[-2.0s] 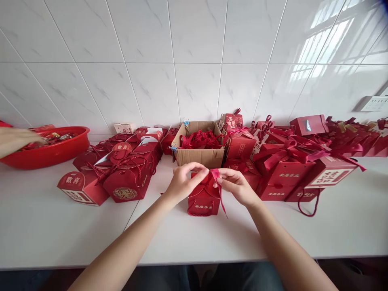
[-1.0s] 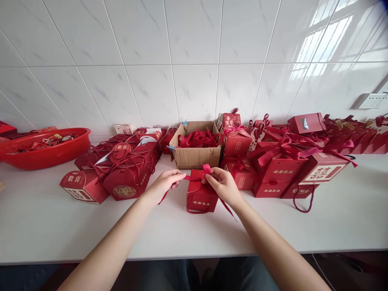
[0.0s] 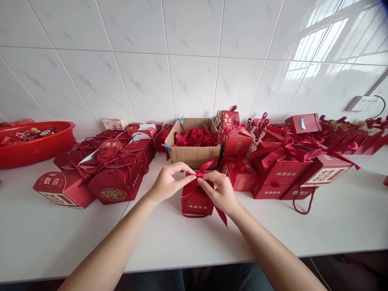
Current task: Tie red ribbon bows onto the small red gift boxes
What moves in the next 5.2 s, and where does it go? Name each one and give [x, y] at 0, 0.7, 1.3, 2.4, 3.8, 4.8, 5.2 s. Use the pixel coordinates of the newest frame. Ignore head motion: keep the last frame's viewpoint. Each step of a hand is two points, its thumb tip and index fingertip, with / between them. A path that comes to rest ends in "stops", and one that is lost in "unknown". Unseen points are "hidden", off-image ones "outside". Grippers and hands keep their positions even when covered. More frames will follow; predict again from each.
red hexagonal gift box: [197, 199] [196, 202] [196, 202] [195, 202] [194, 210] stops
red satin ribbon: [201, 174] [197, 178] [197, 179] [197, 179] [196, 190] [191, 199] [192, 196]
left hand: [195, 177]/[194, 176] [198, 183]/[189, 185] [192, 180]/[190, 185] [197, 182]/[199, 181] [194, 186]/[199, 187] [192, 183]/[192, 185] [191, 189]/[195, 188]
right hand: [198, 179]/[195, 184] [200, 180]/[205, 174] [200, 183]/[198, 184] [199, 178]/[195, 185] [202, 183]/[198, 179] [206, 189]/[190, 198] [206, 189]/[190, 198]

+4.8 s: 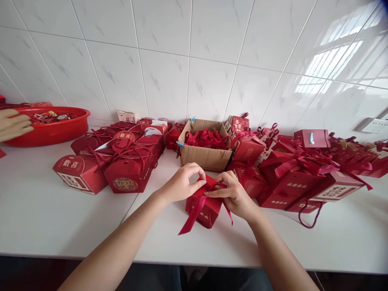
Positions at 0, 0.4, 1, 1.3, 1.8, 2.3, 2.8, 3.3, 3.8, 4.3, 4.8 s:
red satin ribbon: [202, 196] [203, 193] [205, 193] [205, 191] [205, 191] [205, 192] [205, 191] [206, 189] [211, 186] [212, 185] [215, 186]
left hand: [205, 180]/[204, 182] [203, 186]/[206, 186] [202, 186]/[204, 193] [199, 187]/[202, 192] [198, 189]/[198, 190] [197, 192]/[203, 194] [201, 186]/[199, 190] [207, 185]/[198, 188] [214, 180]/[197, 185] [213, 184]/[197, 187] [215, 190]/[208, 186]
right hand: [217, 188]/[202, 195] [218, 188]/[202, 195] [215, 189]/[202, 197] [215, 189]/[203, 197] [215, 189]/[203, 197] [215, 189]/[203, 197] [216, 189]/[203, 197] [216, 187]/[204, 197] [217, 183]/[219, 178] [220, 178]/[226, 169] [222, 184]/[222, 170]

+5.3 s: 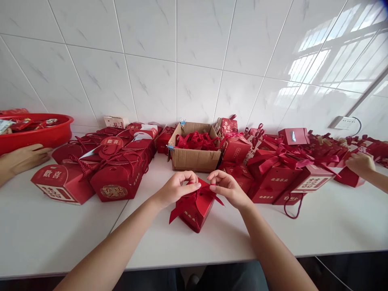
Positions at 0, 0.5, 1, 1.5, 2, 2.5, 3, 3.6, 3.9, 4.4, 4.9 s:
red hexagonal gift box: [196, 210] [195, 210] [196, 210] [196, 211] [196, 211] [196, 211] [198, 210] [202, 221] [201, 222] [199, 218] [199, 214]
red satin ribbon: [203, 188] [197, 189] [195, 190] [198, 190] [196, 190] [197, 189] [205, 187] [214, 201] [214, 202] [211, 199] [202, 196]
left hand: [201, 184]/[189, 188] [195, 189]/[196, 190] [193, 187]/[191, 188] [197, 190]/[197, 191] [192, 186]/[199, 180] [198, 186]/[202, 183] [205, 185]/[204, 187] [212, 204]/[207, 207] [212, 206]/[205, 210] [207, 201]/[200, 204] [199, 174]/[204, 180]
right hand: [211, 187]/[210, 181] [201, 193]/[199, 191] [200, 192]/[197, 194] [201, 191]/[199, 194] [200, 191]/[198, 194] [201, 190]/[199, 193] [209, 179]/[208, 180] [215, 174]/[213, 180] [217, 171]/[216, 178] [216, 172]/[216, 179] [216, 171]/[215, 174]

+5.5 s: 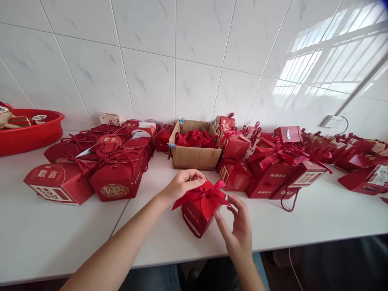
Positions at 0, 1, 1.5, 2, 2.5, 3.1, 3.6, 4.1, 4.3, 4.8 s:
red hexagonal gift box: [200, 211] [202, 210] [203, 209] [252, 160] [240, 166] stops
red satin ribbon: [205, 192] [213, 193] [207, 192] [263, 135] [245, 146] [245, 146] [248, 143] [246, 146] stops
red hexagonal gift box: [118, 179] [118, 179] [118, 179] [118, 179] [118, 179] [118, 179] [118, 179] [118, 179] [124, 174] [159, 174]
left hand: [206, 180]/[206, 184] [212, 193]/[207, 194] [206, 176]/[209, 176] [199, 170]/[199, 171] [201, 173]/[202, 172] [225, 184]/[220, 170] [243, 164]/[232, 158] [174, 181]/[161, 160] [141, 177]/[106, 156] [160, 181]/[141, 154]
right hand: [218, 214]/[227, 198] [222, 217]/[216, 216] [204, 224]/[229, 195] [247, 166]/[278, 148] [233, 196]/[237, 184] [213, 220]/[209, 209] [214, 220]/[210, 210] [216, 219]/[212, 211] stops

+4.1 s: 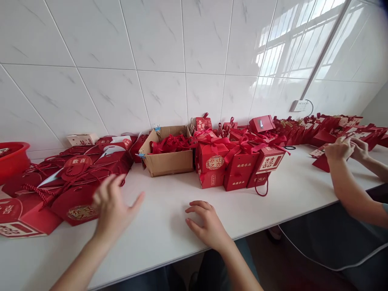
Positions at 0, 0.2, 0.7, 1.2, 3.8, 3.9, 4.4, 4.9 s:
red hexagonal gift box: [84, 200] [91, 196] [121, 190] [167, 188] [154, 183] [154, 183] [161, 188] [161, 189]
red satin ribbon: hidden hidden hidden hidden [217, 170] [208, 173] [193, 186] [190, 186]
left hand: [143, 193]/[124, 175] [111, 195]/[65, 182] [122, 197]/[95, 174] [166, 201]/[148, 170] [141, 161]/[148, 158] [142, 168]/[149, 164] [158, 184]/[161, 180] [164, 182]/[160, 180]
right hand: [189, 221]/[185, 214] [189, 221]/[185, 215] [189, 222]/[186, 217] [190, 218]/[186, 215] [216, 132]/[211, 123] [200, 143]/[193, 136] [181, 169]/[175, 168] [178, 170]/[173, 170]

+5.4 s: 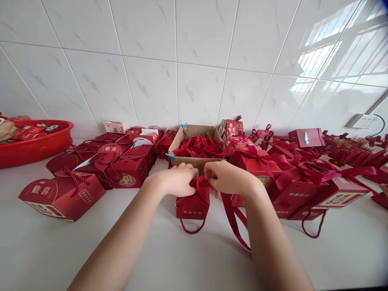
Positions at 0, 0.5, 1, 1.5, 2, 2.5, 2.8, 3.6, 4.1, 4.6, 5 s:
red satin ribbon: [229, 206] [226, 208] [217, 211] [214, 209] [211, 197] [209, 185] [214, 170] [211, 186] [210, 187] [209, 189] [209, 190]
right hand: [215, 183]/[210, 182] [215, 185]/[209, 184] [213, 181]/[211, 182] [211, 177]/[205, 181] [209, 171]/[209, 175] [214, 154]/[211, 158] [241, 136]/[238, 142] [201, 176]/[206, 179] [194, 177]/[202, 179] [195, 181]/[203, 181] [193, 180]/[201, 180]

